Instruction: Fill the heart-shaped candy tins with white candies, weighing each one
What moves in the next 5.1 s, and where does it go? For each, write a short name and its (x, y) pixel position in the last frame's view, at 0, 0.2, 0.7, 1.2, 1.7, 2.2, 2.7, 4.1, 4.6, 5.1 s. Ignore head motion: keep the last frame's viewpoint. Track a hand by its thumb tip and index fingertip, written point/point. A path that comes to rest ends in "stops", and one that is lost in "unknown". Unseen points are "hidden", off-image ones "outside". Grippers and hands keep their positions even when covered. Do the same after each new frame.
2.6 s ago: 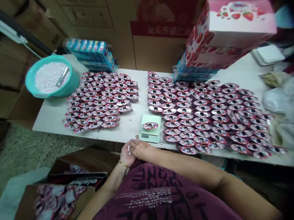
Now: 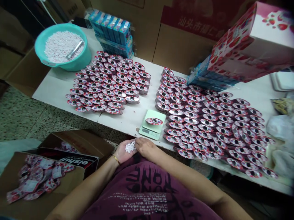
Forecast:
handful of white candies: (130, 147) (128, 147) (127, 143) (110, 141) (126, 138) (129, 141) (129, 144) (129, 134) (145, 125) (146, 124)
pink strawberry candy pouch: (154, 122) (154, 122) (152, 121) (129, 105) stops
pink strawberry candy pouch: (173, 139) (173, 139) (173, 139) (173, 139) (171, 138) (154, 124) (155, 122) (154, 123) (155, 121) (154, 121)
left hand: (134, 141)/(135, 140) (133, 141)/(134, 140) (127, 138)/(131, 136) (111, 136)/(115, 132) (126, 133)/(131, 129) (130, 136)/(134, 131) (133, 138)/(134, 137) (134, 127)/(133, 131) (148, 118)/(147, 122) (149, 118)/(151, 120)
right hand: (136, 148)/(136, 148) (135, 148)/(135, 148) (155, 124)/(154, 117) (143, 114)/(142, 109) (174, 143)/(175, 141) (157, 128)/(156, 129) (136, 146)/(134, 144) (160, 117)/(156, 118) (165, 116)/(158, 116) (160, 116)/(157, 119)

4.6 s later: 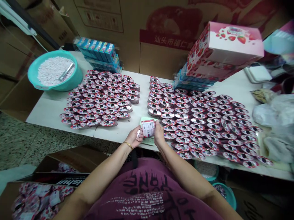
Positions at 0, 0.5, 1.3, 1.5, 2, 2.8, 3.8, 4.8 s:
handful of white candies: (139, 133) (141, 132) (135, 138) (131, 143) (119, 151) (113, 154) (101, 155) (125, 148)
pink strawberry candy pouch: (148, 128) (147, 127) (147, 125) (148, 127) (148, 127) (148, 127) hidden (121, 121)
pink strawberry candy pouch: (184, 155) (184, 155) hidden hidden hidden hidden hidden (156, 140)
left hand: (141, 126)/(141, 130) (143, 125)/(145, 127) (137, 131)/(137, 134) (133, 135)/(134, 138) (122, 143)/(122, 145) (115, 146)/(115, 148) (103, 147)/(103, 149) (127, 141)/(127, 143)
right hand: (156, 122)/(150, 123) (153, 122)/(150, 125) (149, 123)/(150, 124) (155, 121)/(153, 124) (165, 138)/(165, 137) (155, 128)/(156, 130) unknown

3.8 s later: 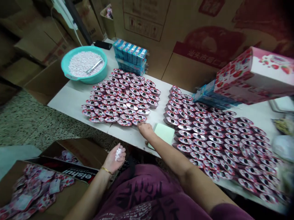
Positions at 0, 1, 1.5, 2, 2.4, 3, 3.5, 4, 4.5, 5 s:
handful of white candies: (119, 154) (144, 151) (142, 156) (142, 157) (143, 158) (141, 157) (138, 156) (139, 156) (140, 160) (144, 154)
pink strawberry candy pouch: hidden (171, 149) (164, 133) stops
left hand: (121, 146)/(121, 148) (146, 145)/(148, 147) (144, 149)/(145, 148) unknown

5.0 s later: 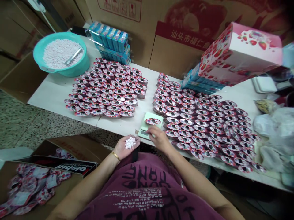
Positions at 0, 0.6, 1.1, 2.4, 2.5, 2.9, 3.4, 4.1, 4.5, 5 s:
handful of white candies: (130, 142) (130, 141) (127, 140) (122, 136) (112, 139) (103, 145) (94, 145) (116, 139) (128, 137) (125, 144)
pink strawberry candy pouch: (153, 122) (150, 121) (152, 121) (152, 121) (152, 121) (151, 121) (144, 104) (143, 98) stops
pink strawberry candy pouch: (172, 133) (172, 133) (172, 133) (172, 133) (172, 133) (172, 133) (172, 133) (169, 132) (157, 128) (153, 123)
left hand: (131, 137)/(133, 137) (131, 135)/(133, 134) (127, 135)/(130, 133) (123, 131)/(124, 129) (114, 133)/(115, 131) (102, 139)/(104, 136) (95, 140)/(96, 137) (117, 133)/(119, 131) (129, 132)/(132, 130) (128, 137)/(133, 134)
right hand: (149, 134)/(145, 134) (148, 129)/(148, 118) (139, 136)/(136, 131) (165, 121)/(164, 115) (164, 123)/(166, 113) (153, 129)/(154, 116) (147, 108)/(147, 103) (172, 138)/(172, 136) (162, 132)/(161, 133) (129, 144)/(127, 141)

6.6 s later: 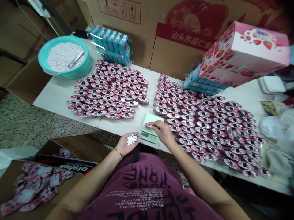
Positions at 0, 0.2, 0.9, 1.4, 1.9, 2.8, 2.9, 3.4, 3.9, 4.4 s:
handful of white candies: (132, 139) (131, 140) (135, 135) (129, 136) (126, 138) (108, 142) (111, 142) (130, 137) (129, 146) (127, 145)
pink strawberry candy pouch: (150, 125) (150, 125) (150, 125) (150, 125) (151, 126) (140, 104) stops
pink strawberry candy pouch: (175, 128) (175, 128) (175, 128) (175, 128) (175, 128) (175, 128) (175, 128) (166, 128) (153, 125) (153, 125)
left hand: (133, 135)/(136, 133) (132, 135)/(134, 133) (137, 129)/(140, 127) (130, 132)/(132, 130) (128, 132)/(131, 131) (109, 137)/(110, 134) (111, 137)/(113, 134) (131, 132)/(134, 130) (132, 138)/(137, 135) (131, 139)/(134, 137)
right hand: (149, 128)/(147, 126) (145, 128)/(142, 126) (142, 134)/(138, 133) (159, 125)/(156, 123) (150, 126)/(149, 121) (145, 108)/(144, 102) (153, 112)/(152, 108) (167, 131)/(167, 132) (134, 146)/(131, 142) (130, 146)/(129, 146)

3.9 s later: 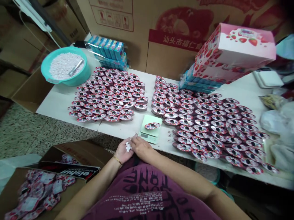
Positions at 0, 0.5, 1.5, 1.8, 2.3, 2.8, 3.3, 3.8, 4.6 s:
handful of white candies: (128, 147) (126, 146) (130, 147) (127, 150) (131, 146) (131, 143) (126, 144) (128, 143) (116, 143)
left hand: (131, 139)/(136, 135) (130, 140)/(133, 138) (134, 139)/(135, 139) (130, 142)/(132, 142) (133, 139)/(136, 138) (133, 137)/(137, 135) (129, 138)/(133, 135) (129, 137)/(134, 135) (118, 136)/(120, 136)
right hand: (133, 147)/(130, 143) (129, 147)/(129, 147) (135, 146)/(133, 143) (133, 149)/(131, 148) (142, 140)/(139, 138) (156, 126)/(153, 125) (158, 126)/(156, 125) (156, 125)/(154, 124) (161, 125)/(161, 120)

